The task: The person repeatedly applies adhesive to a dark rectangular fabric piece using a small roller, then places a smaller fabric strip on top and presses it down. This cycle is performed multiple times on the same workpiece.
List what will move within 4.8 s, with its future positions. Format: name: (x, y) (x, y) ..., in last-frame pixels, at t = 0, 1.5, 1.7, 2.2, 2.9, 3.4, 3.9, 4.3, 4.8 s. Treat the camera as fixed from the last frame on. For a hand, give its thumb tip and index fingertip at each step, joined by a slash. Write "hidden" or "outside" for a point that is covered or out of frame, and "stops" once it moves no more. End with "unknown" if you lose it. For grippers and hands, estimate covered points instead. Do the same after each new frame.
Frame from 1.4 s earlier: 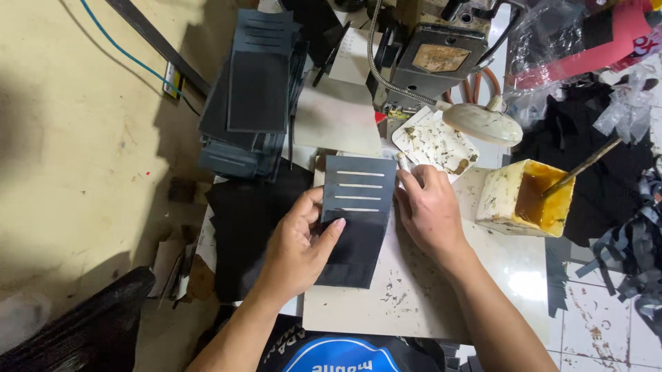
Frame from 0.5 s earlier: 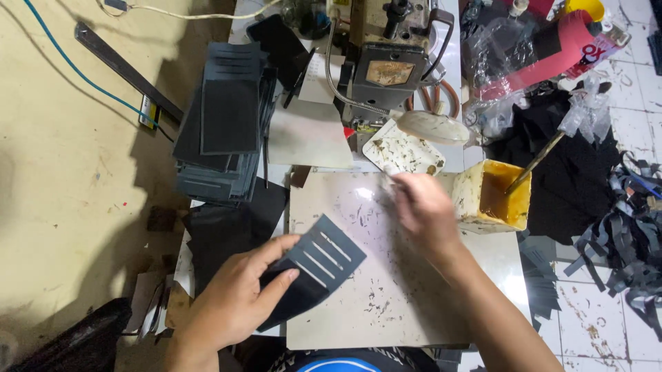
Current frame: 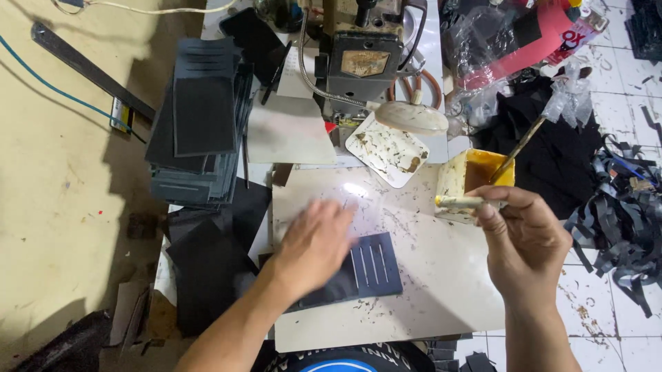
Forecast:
small white glue applicator: (462, 203) (391, 215) (389, 216) (389, 219) stops
small red and black tool: (331, 127) (331, 127) (331, 127) (331, 127) (331, 127) (331, 127) (331, 127) (335, 126) (247, 132)
left hand: (352, 235)/(351, 202) (372, 216)/(356, 175) (374, 214)/(361, 168) (381, 207)/(363, 160) (385, 210)/(367, 163) (391, 210)/(373, 164) (387, 200)/(372, 163) (371, 168)/(368, 162) (375, 157)/(371, 156)
right hand: (479, 211)/(485, 194) (398, 220)/(400, 208) (396, 222)/(397, 208) (396, 224)/(398, 212) stops

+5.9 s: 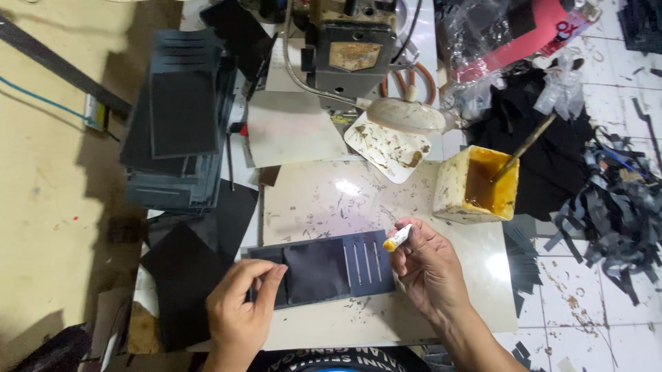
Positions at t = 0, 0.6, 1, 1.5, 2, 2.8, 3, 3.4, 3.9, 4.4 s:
small white glue applicator: (398, 238) (480, 185) (467, 190) (482, 200) (427, 215) (347, 237) (353, 270) (345, 237) (353, 260) (353, 285)
left hand: (283, 272)/(275, 272) (265, 306)/(256, 294) (275, 310)/(264, 297) (272, 313)/(272, 303) (303, 307)/(305, 290) (315, 304)/(312, 282) stops
right hand: (413, 229)/(399, 223) (488, 186)/(489, 176) (472, 184)/(478, 177) (491, 191)/(484, 189) (569, 256)/(553, 243) (352, 237)/(345, 226) (360, 271)/(348, 259) (350, 238)/(344, 231) (357, 263)/(348, 253) (357, 302)/(346, 275)

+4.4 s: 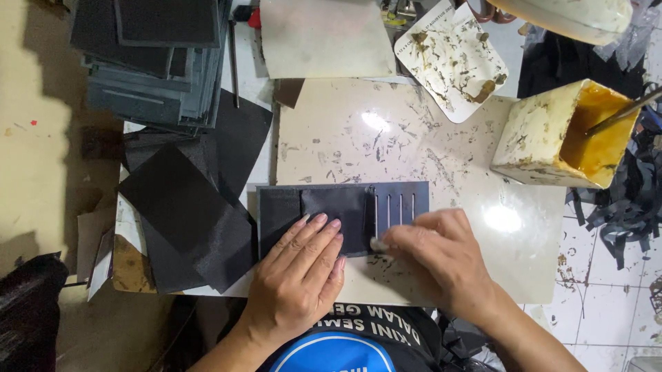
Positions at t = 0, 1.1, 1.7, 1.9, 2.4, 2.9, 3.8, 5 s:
dark slotted wallet panel: (343, 220) (343, 220) (343, 220) (342, 220) (362, 236) (342, 232) (360, 221) (363, 226)
small white glue applicator: (387, 245) (381, 196) (376, 248) (378, 242) (653, 168) (598, 143) (428, 203) (386, 231)
left hand: (339, 260)/(338, 236) (340, 258)/(339, 236) (335, 222)/(330, 179) (336, 224)/(333, 177) (327, 244)/(332, 225) (316, 249)/(305, 210) (377, 315)/(375, 265) (318, 248)/(316, 216)
right hand: (389, 264)/(382, 234) (392, 199)/(381, 186) (377, 258)/(369, 236) (383, 252)/(375, 234) (656, 162)/outside (577, 132)/(579, 124) (431, 197)/(423, 182) (399, 232)/(396, 212)

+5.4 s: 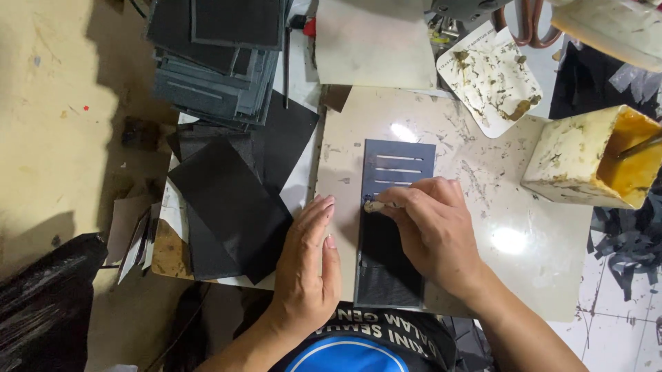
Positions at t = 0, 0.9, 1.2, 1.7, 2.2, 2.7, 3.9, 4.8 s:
small white glue applicator: (382, 206) (482, 183) (461, 115) (441, 107) (445, 111) stops
black rectangular fabric piece: (230, 209) (230, 209) (230, 209) (227, 211) (233, 235) (428, 328) (393, 249) (395, 254)
left hand: (336, 241)/(331, 208) (349, 235)/(353, 197) (327, 242)/(320, 206) (242, 239)/(220, 209) (259, 250)/(253, 238) (386, 362)/(355, 250) (363, 231)/(348, 245) (357, 236)/(351, 222)
right hand: (389, 211)/(381, 198) (501, 198)/(516, 188) (466, 156)/(459, 124) (433, 149)/(437, 127) (460, 209)/(466, 204) (428, 321)/(460, 309) (410, 231)/(411, 211) (408, 243)/(416, 208)

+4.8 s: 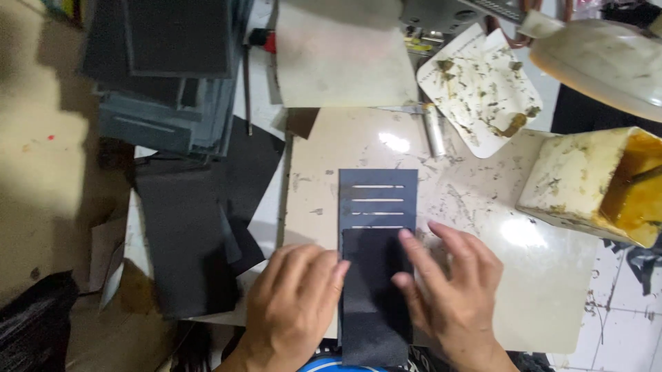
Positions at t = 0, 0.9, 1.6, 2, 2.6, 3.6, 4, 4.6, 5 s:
dark slotted wallet panel: (378, 225) (378, 225) (378, 225) (378, 225) (377, 237) (364, 265) (356, 255) (350, 255) (350, 255)
small white glue applicator: (433, 130) (433, 130) (433, 130) (433, 130) (433, 130) (433, 130) (433, 130) (433, 130) (557, 201)
black rectangular fabric piece: (376, 298) (373, 307) (382, 351) (382, 351) (391, 325) (327, 308) (322, 277) (314, 264) (314, 264)
left hand: (342, 266)/(333, 253) (333, 241)/(347, 211) (275, 237)/(245, 202) (269, 232)/(239, 193) (363, 285)/(324, 208) (376, 273)/(411, 225) (369, 309)/(374, 257) (369, 312)/(371, 273) (382, 338)/(374, 297)
right hand: (397, 271)/(405, 234) (351, 231)/(386, 170) (302, 206)/(307, 125) (314, 292)/(318, 194) (435, 288)/(437, 233) (475, 283)/(589, 245) (410, 283)/(429, 247) (431, 170)/(436, 134) (535, 211)/(559, 194)

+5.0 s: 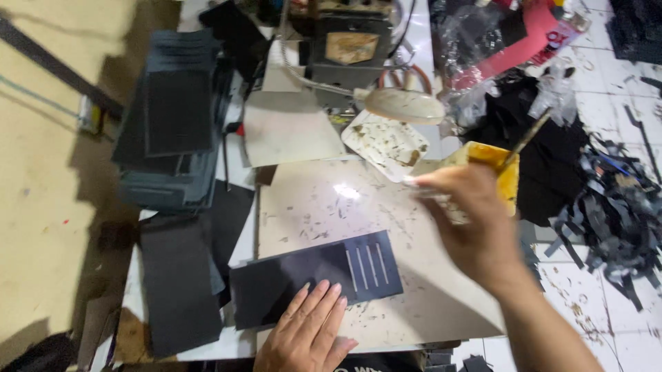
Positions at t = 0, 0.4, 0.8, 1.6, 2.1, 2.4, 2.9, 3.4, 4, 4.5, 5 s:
small white glue applicator: (426, 188) (490, 173) (474, 176) (493, 256) (356, 230) (360, 244) (357, 232) (361, 233) (361, 245) (359, 236) (367, 275)
left hand: (356, 344)/(342, 304) (358, 365)/(336, 308) (356, 361)/(331, 307) (364, 344)/(335, 296) (362, 341)/(334, 294) (360, 337)/(334, 293) (360, 338)/(333, 292) (360, 337)/(333, 293) (360, 336)/(335, 292) (360, 337)/(334, 293) (358, 345)/(329, 288)
right hand: (418, 199)/(419, 180) (496, 175)/(503, 159) (472, 175)/(481, 167) (510, 255)/(508, 245) (365, 235)/(357, 222) (368, 246)/(359, 241) (366, 238)/(358, 225) (369, 240)/(362, 226) (371, 254)/(362, 238) (366, 243)/(359, 228) (374, 289)/(364, 269)

